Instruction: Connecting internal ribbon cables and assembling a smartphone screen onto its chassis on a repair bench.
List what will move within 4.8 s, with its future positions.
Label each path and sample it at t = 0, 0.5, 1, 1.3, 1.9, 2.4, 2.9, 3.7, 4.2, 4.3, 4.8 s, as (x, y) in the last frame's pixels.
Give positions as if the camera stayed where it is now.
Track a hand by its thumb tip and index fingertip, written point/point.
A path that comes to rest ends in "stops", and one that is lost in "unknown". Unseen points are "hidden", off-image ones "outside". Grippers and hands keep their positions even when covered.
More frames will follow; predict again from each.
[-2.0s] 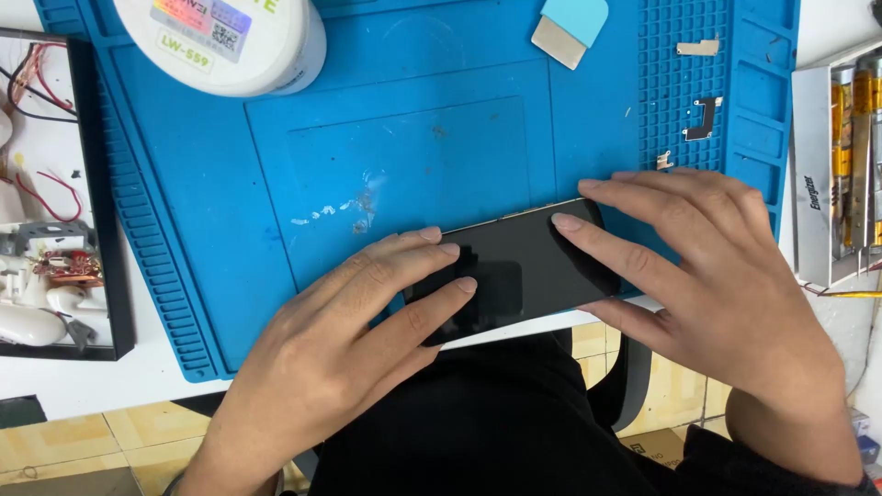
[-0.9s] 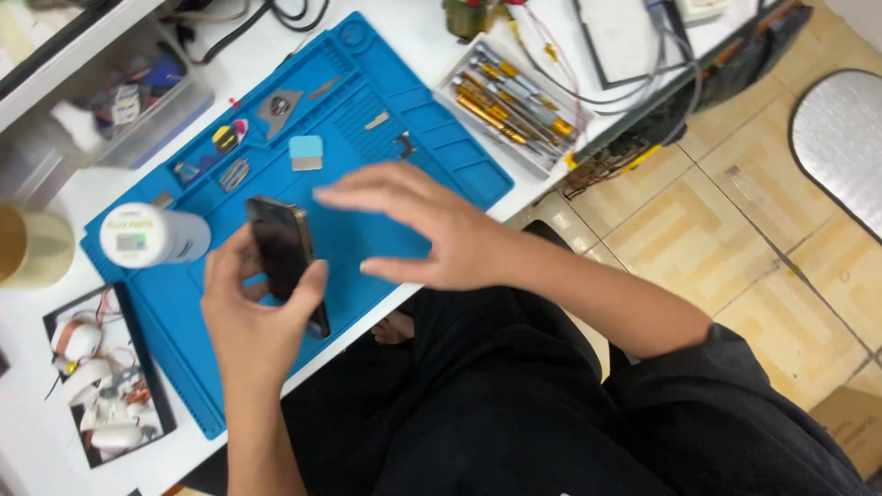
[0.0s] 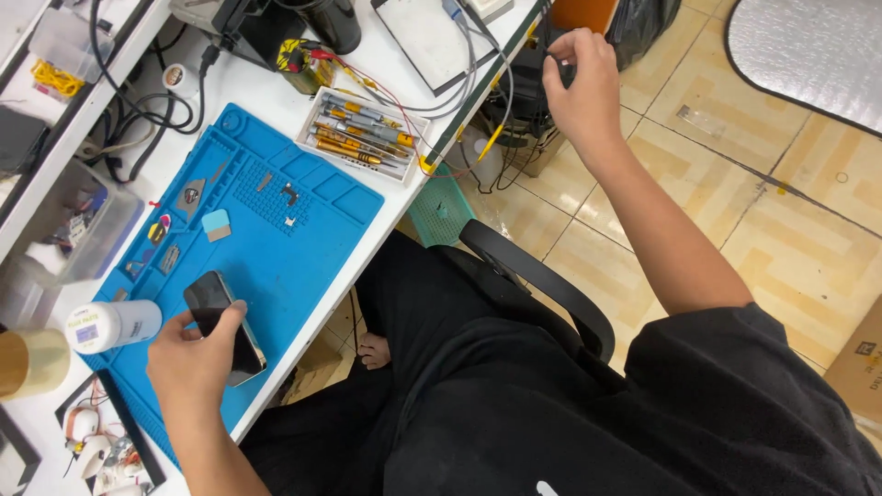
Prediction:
black smartphone: (225, 325) (225, 324) (214, 326) (213, 328) (216, 321) (203, 323) (209, 320) (203, 329) stops
black multi-head charging cable: (566, 74) (559, 183) (552, 279) (410, 347) (394, 341) (326, 393) (307, 355) (298, 351) (295, 348) stops
left hand: (237, 305)/(204, 316) (244, 310)/(205, 316) (230, 308)/(199, 320) (226, 309)/(202, 325) (233, 300)/(198, 325) (216, 301)/(194, 328) (222, 302)/(208, 325) (202, 306)/(165, 306) (203, 305)/(164, 309) stops
right hand: (553, 61)/(554, 59) (556, 67)/(558, 80) (615, 281)/(586, 296) (446, 327)/(417, 331) (406, 359)/(410, 332) (325, 399)/(311, 408) (297, 364)/(276, 366) (281, 364)/(275, 362) (278, 362)/(275, 366) stops

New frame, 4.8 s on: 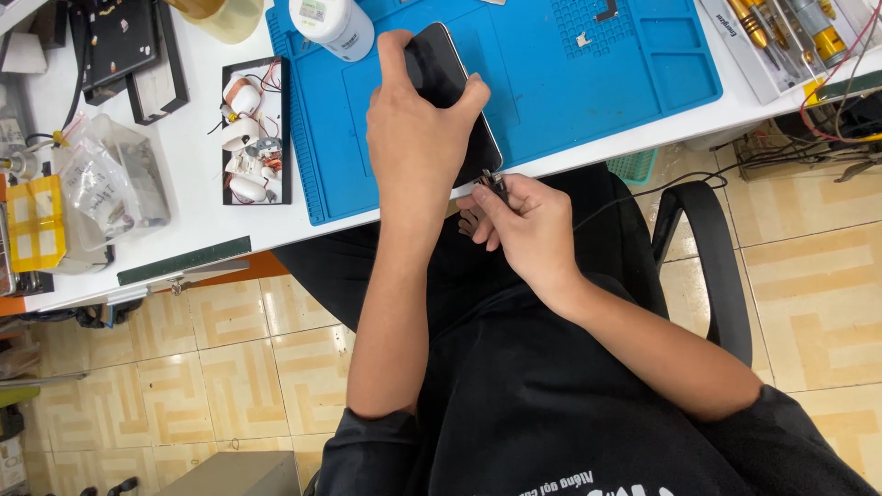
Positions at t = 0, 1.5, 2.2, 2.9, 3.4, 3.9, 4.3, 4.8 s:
black smartphone: (452, 105) (440, 127) stops
black multi-head charging cable: (496, 187) (517, 239) stops
left hand: (476, 82)/(422, 53) (327, 68)/(340, 137) (373, 116)/(379, 156) stops
right hand: (476, 188)/(469, 202) (574, 250)/(582, 262) (575, 244)/(580, 260) stops

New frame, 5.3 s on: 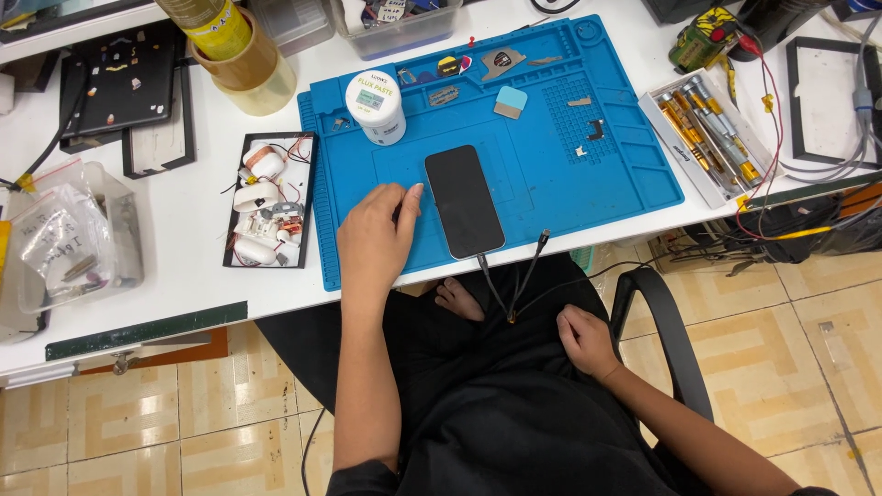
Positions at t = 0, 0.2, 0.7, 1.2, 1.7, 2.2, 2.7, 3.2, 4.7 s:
right hand: (560, 316)/(563, 330) (560, 316)/(563, 330) (562, 317)/(566, 331) (696, 293)/(678, 301) outside outside outside outside (452, 267)/(518, 196)

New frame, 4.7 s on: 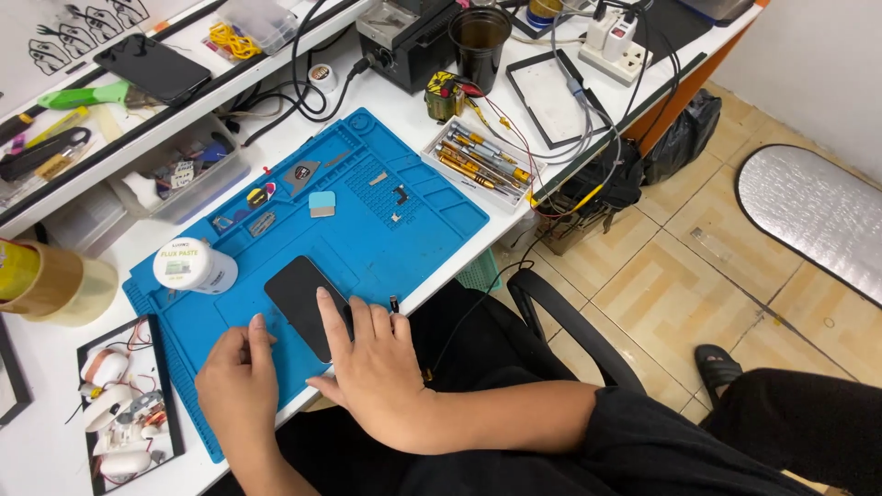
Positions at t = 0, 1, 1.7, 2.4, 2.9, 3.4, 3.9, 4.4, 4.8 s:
black smartphone: (311, 306) (302, 307) (304, 305) (304, 305) (301, 299) (299, 318) (319, 336) (271, 334) (271, 345)
black multi-head charging cable: (425, 369) (402, 334) (401, 353) (457, 391) (448, 385) (381, 318) (377, 292) (428, 325) (376, 378)
left hand: (256, 320)/(273, 349) (341, 292)/(224, 292) (294, 272)/(227, 300) (265, 294)/(221, 310) (339, 301)/(236, 290) (336, 319)/(217, 303) (219, 375)/(247, 319) (194, 340)/(251, 286) (191, 351)/(240, 292)
right hand: (310, 377)/(324, 292) (344, 382)/(356, 351) (347, 357)/(354, 356) (393, 456)/(395, 453) (381, 439)/(381, 439) (342, 306)/(362, 322) (329, 313)/(355, 295) (375, 274)/(373, 294) (347, 384)/(332, 391)

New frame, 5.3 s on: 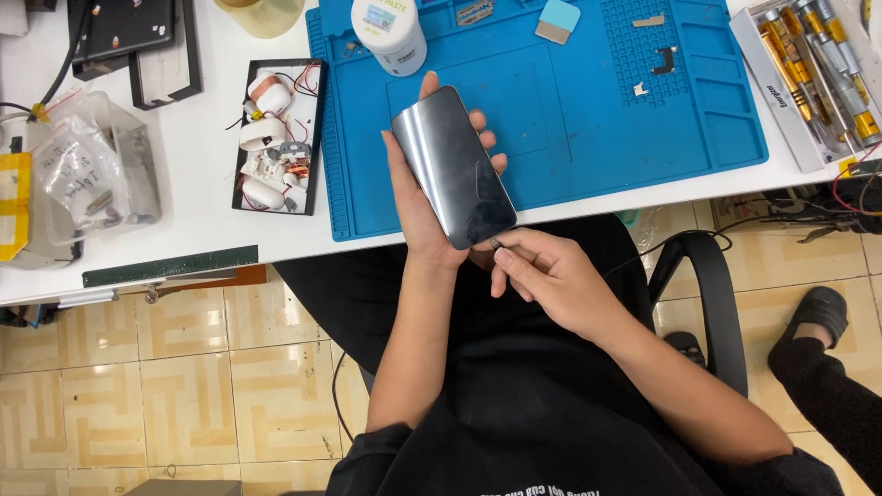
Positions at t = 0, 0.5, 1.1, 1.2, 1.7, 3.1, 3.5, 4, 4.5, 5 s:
black smartphone: (453, 168) (453, 170) (452, 173) (451, 170) (441, 172) (429, 175) (429, 175) (425, 177) stops
black multi-head charging cable: (499, 248) (498, 248) (502, 248) (502, 246) (517, 256) (517, 256) hidden hidden hidden hidden
left hand: (385, 130)/(433, 78) (380, 133)/(436, 83) (372, 141)/(452, 104) (372, 141)/(448, 97) (375, 137)/(425, 80) (367, 142)/(421, 88) (364, 143)/(415, 87) (361, 147)/(409, 89) (357, 151)/(403, 92) (354, 152)/(396, 92)
right hand: (497, 253)/(472, 246) (498, 253)/(475, 253) (497, 250)/(477, 252) (498, 247)/(480, 250) (532, 292)/(508, 277) (492, 256)/(476, 256) (488, 246)/(478, 255) (488, 244)/(478, 256) (486, 241)/(480, 259) (471, 355)/(464, 354)

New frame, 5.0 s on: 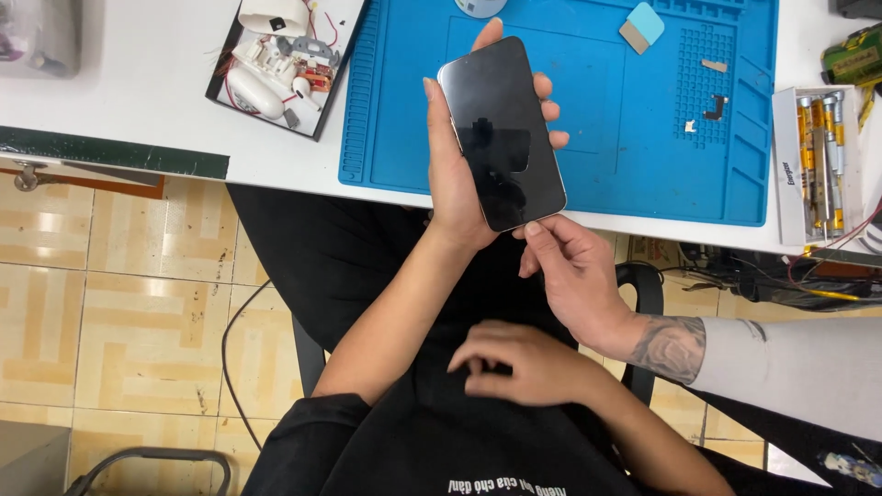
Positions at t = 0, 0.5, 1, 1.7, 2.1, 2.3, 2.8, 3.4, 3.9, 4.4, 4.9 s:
black smartphone: (502, 135) (502, 131) (497, 126) (493, 118) (474, 88) (482, 98) (515, 127) (541, 125) (535, 137) (531, 137) (547, 124)
white flux paste jar: (480, 7) (480, 7) (480, 7) (480, 7) (480, 7) (480, 7) (480, 7) (480, 7) (480, 7) outside outside
left hand: (431, 81)/(501, 28) (426, 80)/(493, 24) (421, 80)/(482, 21) (420, 64)/(482, 15) (404, 26)/outside (425, 14)/outside outside/(583, 118) outside/(549, 138) (498, 28)/outside (514, 33)/outside (523, 178)/(534, 49)
right hand: (486, 348)/(471, 344) (538, 218)/(523, 236) (549, 246)/(525, 262) (554, 195)/(510, 224) (531, 321)/(534, 313) (522, 341)/(526, 331) (565, 218)/(608, 172) (572, 168)/(591, 136) (577, 172)/(590, 120) (575, 180)/(582, 116) (581, 176)/(592, 120)

